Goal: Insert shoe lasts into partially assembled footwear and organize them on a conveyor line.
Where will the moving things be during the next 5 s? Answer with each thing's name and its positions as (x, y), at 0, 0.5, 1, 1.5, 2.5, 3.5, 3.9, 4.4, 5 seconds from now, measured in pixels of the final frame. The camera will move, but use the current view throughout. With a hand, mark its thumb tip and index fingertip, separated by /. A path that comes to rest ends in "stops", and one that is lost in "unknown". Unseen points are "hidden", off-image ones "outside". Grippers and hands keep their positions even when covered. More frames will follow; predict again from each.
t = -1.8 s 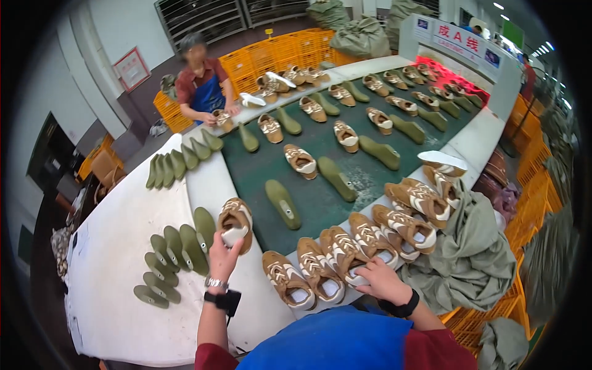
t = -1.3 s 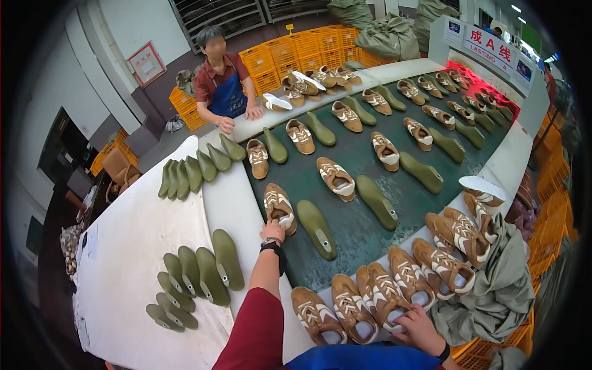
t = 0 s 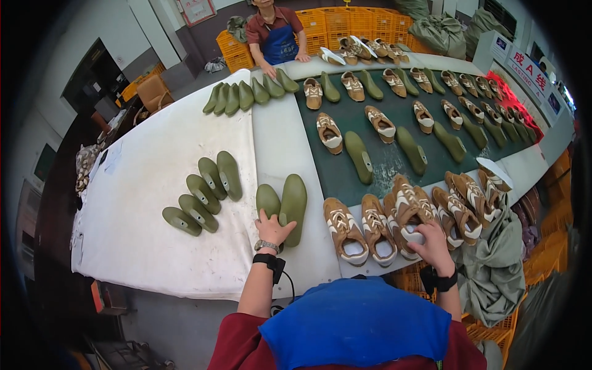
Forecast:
brown and white sneaker: (407, 208) (395, 223) (395, 223) (395, 223) (395, 223) (395, 223) (395, 223) (395, 223) (394, 208)
green shoe last: (293, 208) (297, 206) (299, 204) (298, 191) (302, 220) stops
green shoe last: (229, 175) (229, 175) (232, 176) (255, 215) (251, 221) stops
green shoe last: (212, 178) (212, 178) (210, 172) (232, 204) (230, 217) stops
green shoe last: (204, 193) (204, 193) (204, 193) (204, 193) (218, 230) (216, 234) stops
green shoe last: (198, 213) (198, 213) (198, 213) (198, 213) (199, 234) (203, 250) stops
green shoe last: (182, 221) (182, 221) (182, 221) (182, 221) (182, 221) (190, 259) (186, 257) (190, 261) (190, 261)
left hand: (294, 226)/(275, 217) (288, 235)/(278, 212) (234, 176)/(222, 173) (258, 223)/(246, 222) (222, 243)/(210, 239) (198, 271)/(195, 264) (205, 260)/(192, 254) (278, 266)/(275, 247) (352, 226)/(349, 201)
right hand: (413, 246)/(418, 233) (322, 231)/(322, 211) (284, 234)/(292, 220) (280, 221)/(292, 211) (278, 221)/(290, 210) (273, 219)/(287, 209) (275, 237)/(286, 222) (355, 258)/(357, 243) (416, 243)/(411, 229)

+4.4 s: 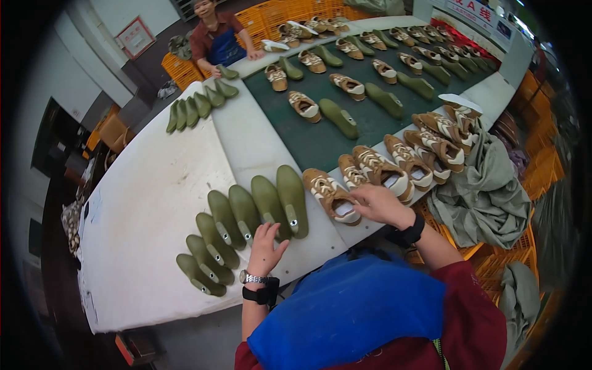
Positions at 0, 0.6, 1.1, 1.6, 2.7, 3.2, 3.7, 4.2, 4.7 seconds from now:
brown and white sneaker: (382, 171) (376, 155) (364, 172) (344, 159) (371, 152) (380, 166) (361, 161) (310, 193) (304, 192)
green shoe last: (292, 201) (292, 201) (292, 201) (292, 201) (294, 191) (302, 144) (309, 140) stops
left hand: (287, 244)/(278, 226) (343, 180)/(334, 160) (323, 154)/(323, 159) (333, 187)/(335, 178) (300, 215)/(290, 194) (314, 155)/(304, 140) (281, 192)/(271, 172) (309, 187)/(320, 172) (289, 162)/(303, 157)
right hand: (357, 210)/(354, 196) (408, 177)/(399, 166) (407, 156)/(395, 159) (371, 184)/(371, 178) (382, 167)/(382, 159) (394, 193)/(395, 182) (380, 190)/(382, 178) (369, 228)/(370, 212) (368, 231)/(372, 214)

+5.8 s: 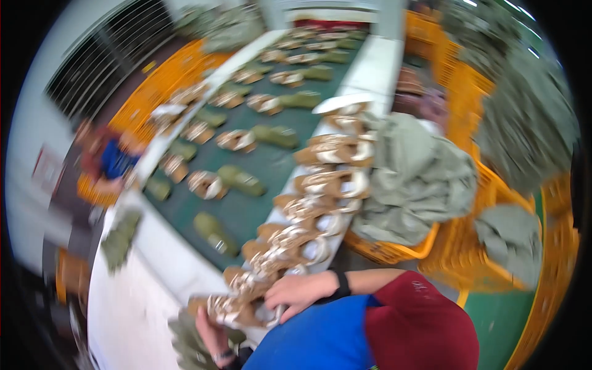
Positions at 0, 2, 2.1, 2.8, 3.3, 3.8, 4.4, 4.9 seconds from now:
brown and white sneaker: (235, 310) (191, 216) stops
left hand: (202, 310)/(208, 302) (214, 312)/(196, 310) (215, 310)/(198, 307) (215, 290)/(207, 291) (205, 322)/(206, 326) (209, 330)/(210, 331) (208, 325)/(211, 326) (213, 316)/(216, 319)
right hand: (287, 321)/(278, 309) (374, 327)/(369, 325) (375, 328)/(371, 326) (392, 315)/(389, 313) (394, 289)/(386, 285) (388, 244)/(380, 242) (339, 243)/(331, 245) (260, 312)/(259, 318)

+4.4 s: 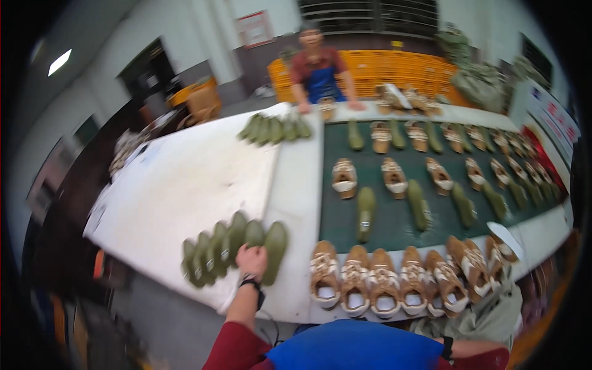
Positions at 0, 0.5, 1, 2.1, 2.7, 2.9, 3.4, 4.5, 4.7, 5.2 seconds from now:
brown and white sneaker: (355, 281) (355, 281) (355, 281) (355, 281) (355, 281) (355, 281) (355, 281) (311, 269) (309, 268) (319, 262)
brown and white sneaker: (413, 280) (413, 280) (413, 280) (413, 280) (412, 280) (403, 279) stops
left hand: (260, 249)/(260, 251) (272, 250)/(270, 253) (263, 249)/(261, 251) (247, 248)/(241, 243) (245, 244)/(234, 243) (249, 246)/(239, 243) (250, 247)/(239, 243) (302, 261)/(322, 266) (304, 261)/(321, 263) (310, 277)/(315, 255)
right hand: (404, 321)/(398, 315) (307, 292)/(299, 292) (406, 343)/(401, 339) (394, 364)/(395, 359) (403, 310)/(404, 301) (397, 311)/(396, 304) (373, 310)/(371, 303) (316, 276)/(319, 258) (324, 262)/(322, 249) (319, 262)/(313, 255)

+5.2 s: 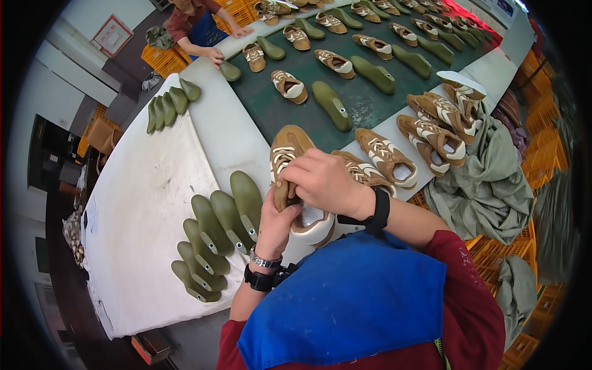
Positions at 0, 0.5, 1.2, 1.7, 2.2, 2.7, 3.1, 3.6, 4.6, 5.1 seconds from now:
brown and white sneaker: (300, 185) (300, 199) (300, 198) (296, 192) (284, 176) (280, 170) (279, 168) (276, 158) (286, 155) (279, 170)
left hand: (303, 206)/(290, 181) (307, 211)/(291, 186) (306, 212)/(293, 188) (291, 201)/(282, 183) (292, 200)/(269, 177) (289, 197)/(262, 174) (291, 201)/(267, 173) (285, 194)/(257, 167) (293, 203)/(276, 179) (286, 195)/(278, 178)
right hand: (301, 182)/(290, 178) (309, 186)/(298, 178) (305, 188)/(292, 180) (303, 194)/(296, 180) (307, 197)/(313, 195) (303, 198)/(307, 197) (298, 196)/(300, 196) (296, 185)/(298, 186) (291, 196)/(282, 190) (284, 192)/(284, 169)

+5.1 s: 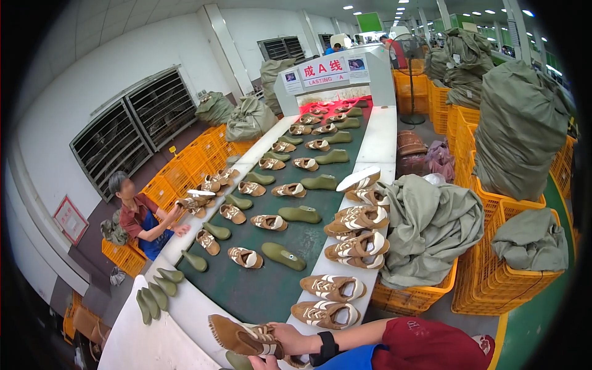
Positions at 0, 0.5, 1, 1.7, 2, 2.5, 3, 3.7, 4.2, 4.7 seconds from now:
brown and white sneaker: (250, 339) (242, 343) (239, 345) (244, 344) (247, 346) (238, 343) (238, 346) (191, 369) (227, 360) (253, 357)
left hand: (266, 351)/(255, 344) (283, 350)/(258, 338) (279, 351)/(262, 341) (279, 353)/(264, 342) (276, 354)/(252, 346) (251, 350)/(239, 342) (263, 357)/(239, 348) (219, 368)/(203, 366) outside/(230, 358) (234, 365)/(255, 348)
right hand: (264, 350)/(256, 336) (268, 349)/(267, 344) (269, 349)/(270, 345) (270, 349)/(274, 346) (267, 349)/(265, 346) (275, 343)/(274, 343) (280, 353)/(271, 353) (286, 335)/(283, 336) (287, 326)/(284, 329) (280, 355)/(266, 361)

